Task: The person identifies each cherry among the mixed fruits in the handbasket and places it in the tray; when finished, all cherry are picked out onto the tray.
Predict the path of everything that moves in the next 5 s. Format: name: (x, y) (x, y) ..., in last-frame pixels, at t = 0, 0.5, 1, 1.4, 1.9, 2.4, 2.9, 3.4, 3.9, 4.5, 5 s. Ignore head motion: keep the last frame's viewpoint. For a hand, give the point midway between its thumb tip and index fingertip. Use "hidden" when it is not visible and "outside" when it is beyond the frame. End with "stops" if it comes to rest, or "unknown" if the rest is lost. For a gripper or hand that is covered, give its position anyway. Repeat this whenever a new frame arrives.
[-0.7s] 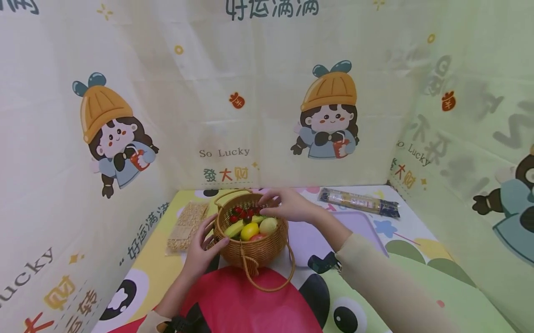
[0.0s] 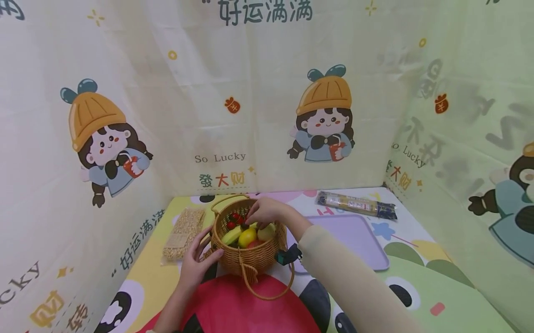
dark purple cherry: hidden hidden hidden hidden hidden (259, 214) (284, 209) (300, 218) (302, 226) stops
right hand: (245, 225) (242, 227) (238, 230) (244, 230) (248, 227) (256, 215) (283, 209) (299, 218) (301, 228) (302, 228) (306, 223)

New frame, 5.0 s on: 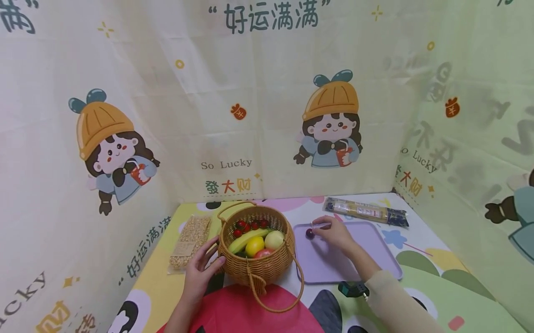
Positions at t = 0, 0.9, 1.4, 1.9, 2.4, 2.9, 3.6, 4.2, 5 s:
red cherry: (238, 233) (238, 233) (238, 233) (238, 233) hidden hidden (239, 234) (253, 228) (284, 213)
right hand: (313, 229) (270, 211) (244, 222) (236, 227) (236, 237) (234, 252) (239, 243) (251, 233) (284, 216)

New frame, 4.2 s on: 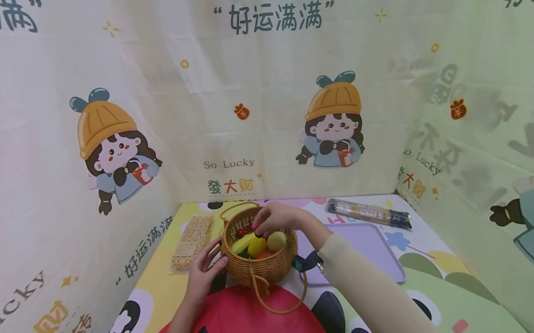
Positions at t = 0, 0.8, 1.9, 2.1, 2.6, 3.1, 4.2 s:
red cherry: (255, 228) (288, 214) (343, 229) (343, 230) (338, 233) (335, 234) hidden
right hand: (254, 234) (287, 216) (342, 232) (343, 234) (338, 235) (337, 234) (286, 215)

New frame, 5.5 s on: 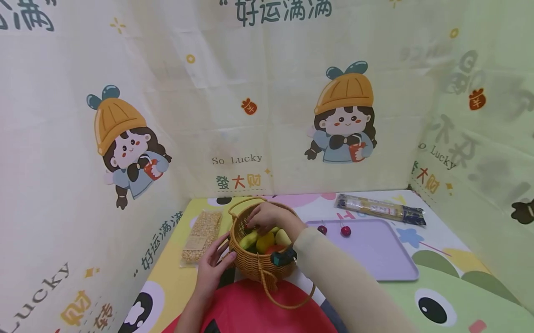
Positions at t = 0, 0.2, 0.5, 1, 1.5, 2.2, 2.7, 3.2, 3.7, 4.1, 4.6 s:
red cherry: hidden hidden hidden hidden hidden (259, 226) (273, 223) (306, 221) (343, 222) (365, 227) (370, 230)
right hand: (246, 229) (243, 230) (243, 235) (246, 242) (249, 234) (261, 232) (274, 225) (306, 223) (342, 224) (365, 230) (372, 232)

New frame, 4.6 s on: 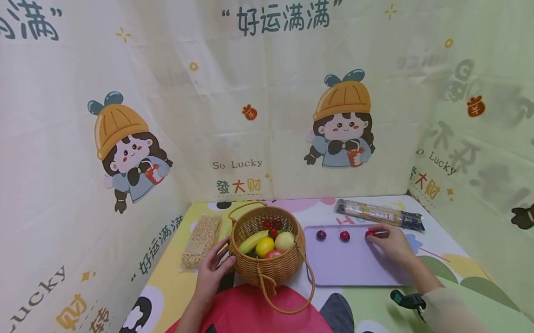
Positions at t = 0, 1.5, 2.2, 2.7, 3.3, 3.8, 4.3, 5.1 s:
right hand: (371, 237) (328, 220) (279, 226) (267, 233) (265, 239) (269, 239) (268, 240) (271, 232)

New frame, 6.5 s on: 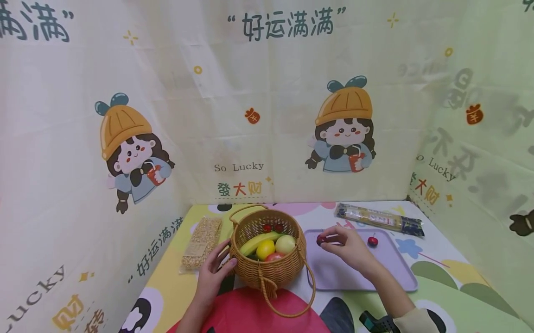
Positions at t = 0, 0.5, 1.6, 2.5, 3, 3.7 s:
dark red cherry: (320, 240) (328, 258) (330, 269) (330, 267) hidden hidden
right hand: (321, 244) (328, 263) (331, 263) (271, 225) (261, 225) (252, 232)

